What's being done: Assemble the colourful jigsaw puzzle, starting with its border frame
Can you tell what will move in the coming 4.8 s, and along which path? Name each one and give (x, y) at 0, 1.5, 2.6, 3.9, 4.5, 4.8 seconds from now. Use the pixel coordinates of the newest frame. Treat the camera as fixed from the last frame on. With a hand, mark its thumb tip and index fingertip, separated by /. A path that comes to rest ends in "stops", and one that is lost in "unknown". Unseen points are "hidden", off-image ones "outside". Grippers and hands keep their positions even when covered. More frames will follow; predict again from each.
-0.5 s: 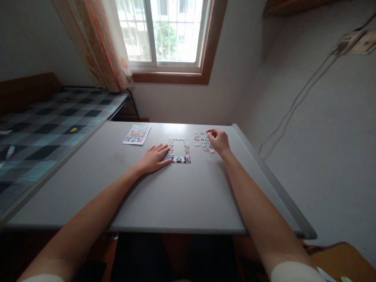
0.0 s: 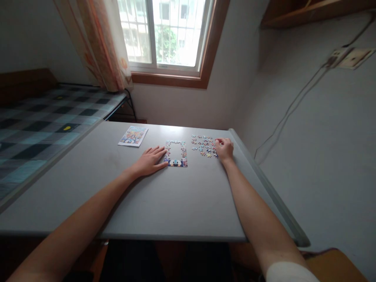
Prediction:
right hand: (217, 141)/(215, 141) (208, 146)/(205, 144) (209, 148)/(206, 144) (210, 147)/(208, 143) (215, 146)/(211, 143) (215, 146)/(211, 144)

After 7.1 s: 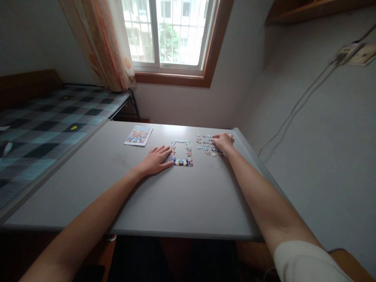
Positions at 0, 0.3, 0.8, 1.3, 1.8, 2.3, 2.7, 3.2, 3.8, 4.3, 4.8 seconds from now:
small dark blue jigsaw piece: (212, 139) (212, 140) (212, 140) (191, 139) (181, 153) (179, 156) stops
right hand: (212, 139)/(212, 138) (211, 140)/(211, 139) (212, 141)/(211, 140) (190, 139)/(192, 137) (181, 152)/(181, 152) (181, 155)/(178, 156) (181, 157)/(179, 157) (181, 157)/(179, 157) (182, 156)/(179, 157) (181, 156)/(179, 156) (187, 153)/(183, 153)

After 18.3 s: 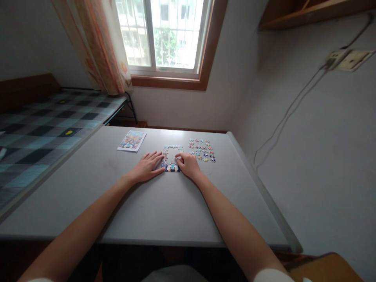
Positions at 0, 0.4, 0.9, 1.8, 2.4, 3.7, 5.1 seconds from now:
small dark multicoloured jigsaw piece: hidden hidden hidden hidden hidden (206, 153) (180, 157)
right hand: (178, 160)/(175, 158) (178, 159)/(174, 157) (178, 159)/(174, 158) (178, 160)/(175, 159) (178, 160)/(175, 159) (206, 152)/(209, 153) (180, 156)/(181, 155)

